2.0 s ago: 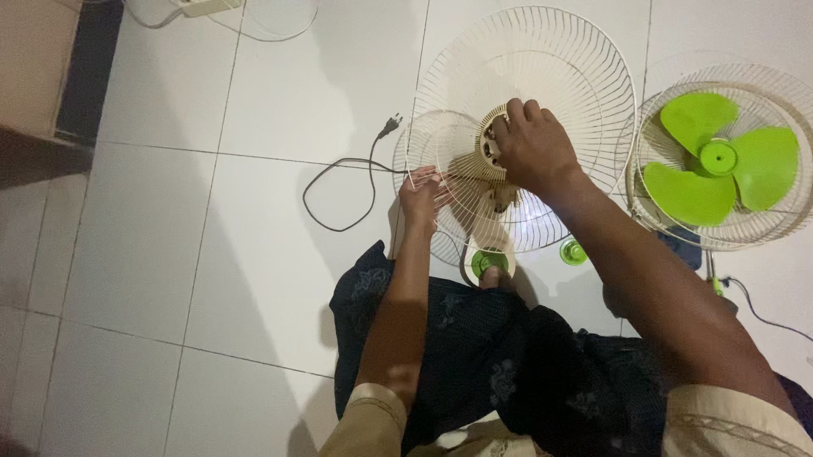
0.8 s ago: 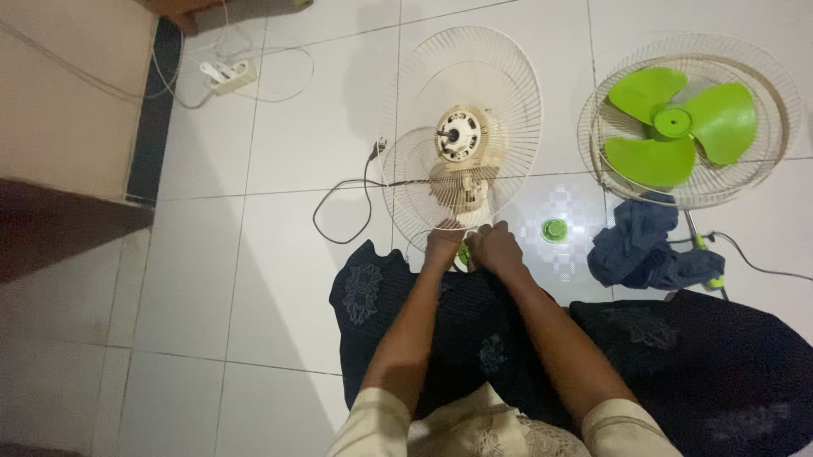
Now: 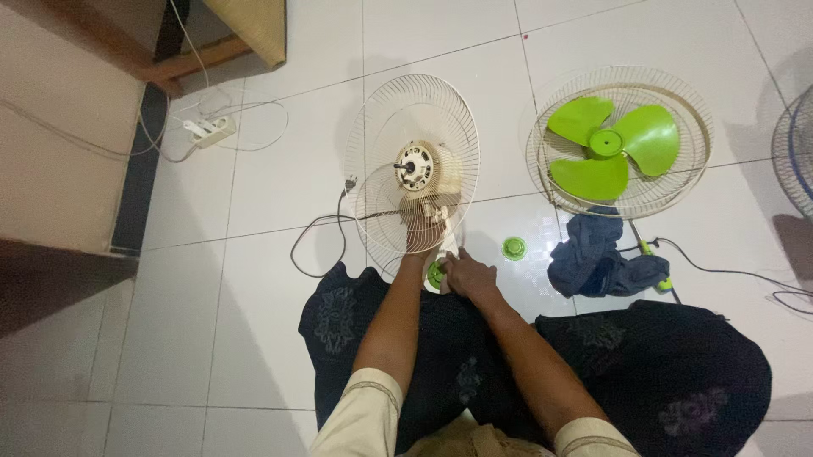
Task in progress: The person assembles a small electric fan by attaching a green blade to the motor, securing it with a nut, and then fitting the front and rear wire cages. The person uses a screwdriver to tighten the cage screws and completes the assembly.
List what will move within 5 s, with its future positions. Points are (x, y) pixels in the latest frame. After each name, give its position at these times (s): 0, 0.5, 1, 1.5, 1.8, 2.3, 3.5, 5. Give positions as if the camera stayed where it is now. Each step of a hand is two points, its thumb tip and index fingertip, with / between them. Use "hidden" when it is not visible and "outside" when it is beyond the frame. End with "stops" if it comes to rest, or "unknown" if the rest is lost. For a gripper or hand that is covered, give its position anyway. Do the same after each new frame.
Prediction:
white fan body with rear wire cage: (420, 173) (419, 173) (425, 185) (449, 199) (460, 211) (459, 208) (452, 209) (439, 201)
green three-wing fan blade: (606, 142) (606, 142) (606, 142) (606, 142) (606, 142) (606, 142) (652, 63) (369, 176)
left hand: (446, 213)/(435, 191) (440, 213)/(434, 197) (453, 224)/(445, 208) (478, 243)/(469, 226) (485, 256)/(474, 239) (478, 325)/(468, 310) (432, 211)/(437, 201) (368, 204)/(374, 169)
right hand: (444, 261)/(451, 253) (452, 274)/(449, 252) (462, 274)/(475, 282) (487, 293)/(486, 278) (477, 284)/(477, 271) (532, 235)/(521, 221) (665, 133)/(665, 129) (359, 272)/(358, 234)

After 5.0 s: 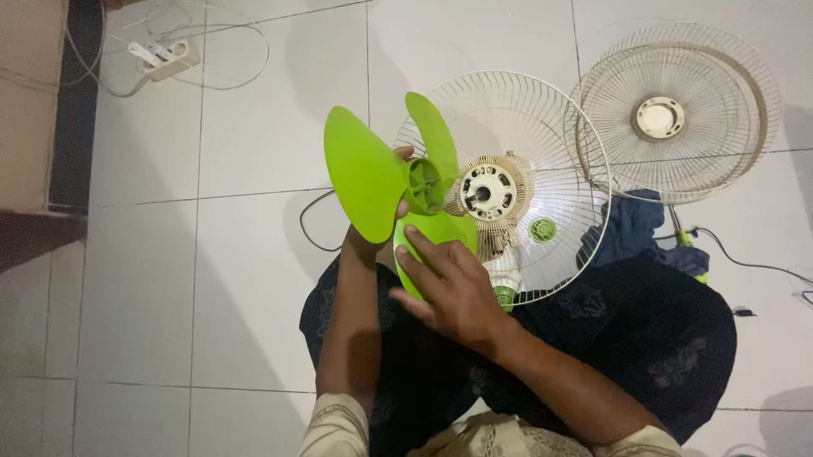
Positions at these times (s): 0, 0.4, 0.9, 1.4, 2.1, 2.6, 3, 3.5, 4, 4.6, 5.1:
white fan body with rear wire cage: (489, 197) (489, 197) (497, 194) (496, 190) (504, 189) (508, 189) (513, 188) (515, 190) (514, 191) (475, 183) (480, 176)
green three-wing fan blade: (423, 185) (458, 199) (464, 197) (444, 193) (439, 197) (437, 200) (434, 198) (450, 196) (453, 192) (445, 181) (445, 181)
left hand: (407, 204)/(408, 153) (476, 220)/(445, 175) (459, 229)/(470, 185) (429, 232)/(439, 203) (425, 229)/(427, 189) (429, 220)/(413, 182) (424, 199)/(409, 192) (436, 193)/(425, 197) (439, 185)/(429, 203) (388, 185)/(384, 191) (391, 193)/(393, 189)
right hand: (401, 293)/(402, 252) (583, 189)/(611, 163) (571, 193)/(604, 154) (551, 189)/(572, 153) (536, 193)/(557, 158) (529, 197)/(551, 160) (528, 197)/(554, 157) (524, 199)/(548, 160) (516, 205)/(541, 160) (600, 183)/(578, 174) (466, 261)/(472, 241)

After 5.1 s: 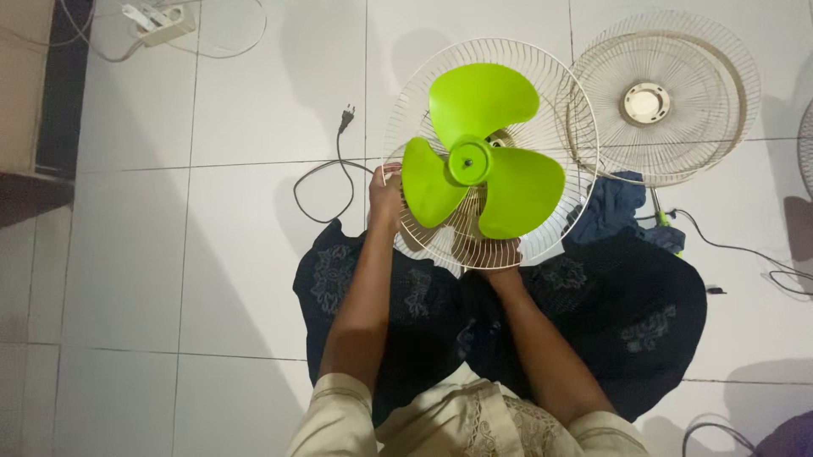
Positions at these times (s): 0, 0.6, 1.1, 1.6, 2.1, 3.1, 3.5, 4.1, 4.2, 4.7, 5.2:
white fan body with rear wire cage: (488, 160) (466, 143) (484, 154) (475, 162) (471, 167) stops
green blade nut: (538, 215) (538, 215) (566, 195) (599, 173) (641, 144) (440, 176) stops
left hand: (399, 172)/(401, 168) (381, 173)/(380, 164) (411, 175)/(395, 155) (471, 187)/(443, 149) (476, 194)/(444, 154) (455, 185)/(452, 162) (453, 185)/(449, 157) (455, 189)/(447, 156) stops
right hand: (466, 244)/(473, 225) (464, 222)/(471, 204) (482, 216)/(477, 201) (519, 217)/(517, 192) (634, 147)/(641, 146) (455, 193)/(448, 161) (452, 192)/(468, 170) (453, 192)/(461, 161) (454, 193)/(464, 163) (467, 180)/(467, 157) (468, 183)/(464, 146)

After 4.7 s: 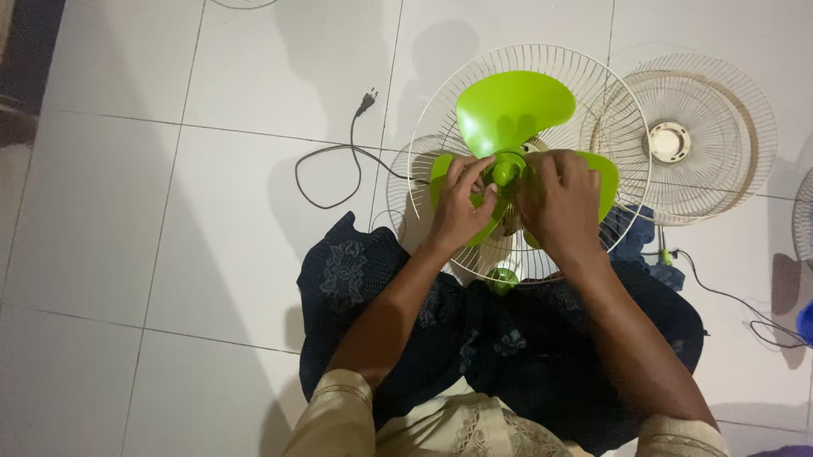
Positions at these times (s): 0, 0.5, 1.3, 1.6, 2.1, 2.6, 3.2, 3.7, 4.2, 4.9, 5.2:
left hand: (492, 189)/(492, 157) (490, 191)/(491, 152) (489, 193)/(492, 152) (488, 194)/(491, 152) (484, 191)/(488, 151) (479, 159)/(475, 135) (482, 169)/(476, 133) (484, 170)/(477, 133) (491, 175)/(471, 135) stops
right hand: (517, 183)/(526, 160) (517, 186)/(528, 148) (521, 191)/(543, 147) (528, 185)/(544, 146) (526, 183)/(543, 143) (504, 193)/(508, 163) (507, 201)/(511, 164) (498, 197)/(514, 163) (500, 197)/(517, 165) (498, 192)/(522, 162) (502, 189)/(514, 163)

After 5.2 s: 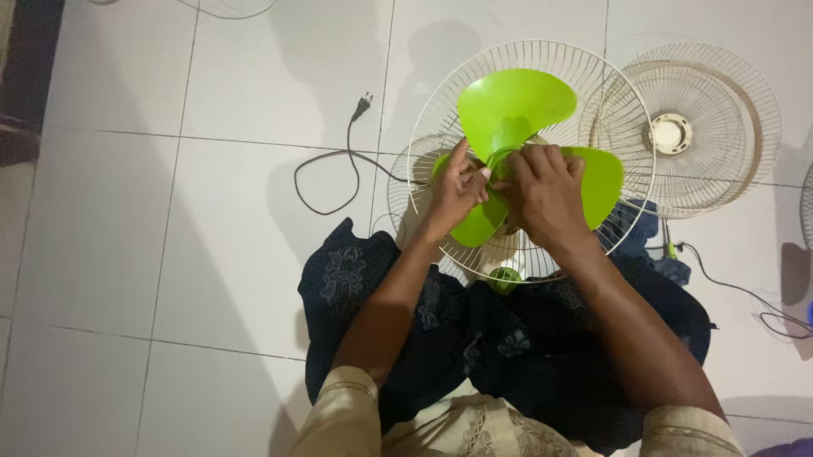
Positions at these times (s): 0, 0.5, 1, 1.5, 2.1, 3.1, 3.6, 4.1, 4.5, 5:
white fan body with rear wire cage: (521, 169) (521, 169) (521, 169) (524, 160) (520, 160) (500, 119) (459, 70) (475, 72) (507, 82) (513, 81)
green three-wing fan blade: (508, 168) (508, 168) (506, 168) (562, 57) stops
green blade nut: (504, 169) (503, 168) (502, 168) (565, 56) stops
cream plastic cage rim ring: (676, 137) (676, 137) (676, 137) (676, 137) (676, 137) (676, 137) (676, 137) (676, 137) (625, 137) (636, 142)
left hand: (486, 173)/(468, 132) (487, 171)/(471, 132) (486, 173)/(468, 133) (407, 147)/(401, 140) (422, 147)/(422, 145) (398, 124)/(403, 124) (371, 54)/(375, 60) (403, 39)/(399, 38) (461, 59)/(443, 35) (460, 83)/(453, 71)
right hand: (498, 186)/(508, 160) (493, 188)/(504, 159) (502, 193)/(500, 163) (637, 187)/(643, 180) (586, 190)/(596, 180) (478, 203)/(480, 187) (431, 156)/(439, 154) (518, 169)/(531, 157) (538, 196)/(546, 186) (576, 188)/(591, 183)

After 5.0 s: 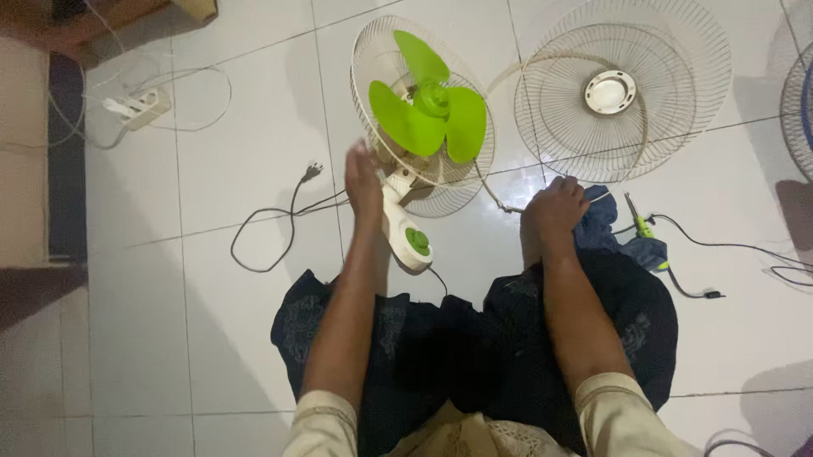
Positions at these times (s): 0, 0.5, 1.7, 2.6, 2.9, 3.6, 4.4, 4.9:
white fan body with rear wire cage: (415, 126) (434, 124) (424, 110) stops
white front wire cage: (608, 93) (608, 93) (608, 93) (602, 128) (564, 159) (561, 150) (505, 145) (487, 167)
cream plastic cage rim ring: (559, 135) (559, 135) (559, 135) (608, 86) (569, 145) (790, 79) (536, 129) (592, 270)
left hand: (363, 145)/(361, 134) (416, 245)/(411, 210) (412, 233)/(400, 208) (431, 220)/(411, 198) (509, 192)/(492, 180) (532, 199)/(519, 187) (450, 226)/(436, 194) (426, 238)/(417, 210)
right hand: (542, 192)/(557, 183) (600, 252)/(603, 244) (528, 194)/(535, 191) (595, 172)/(605, 165) (523, 221)/(530, 216) (700, 192)/(709, 192) (505, 246)/(506, 235) (576, 191)/(575, 178)

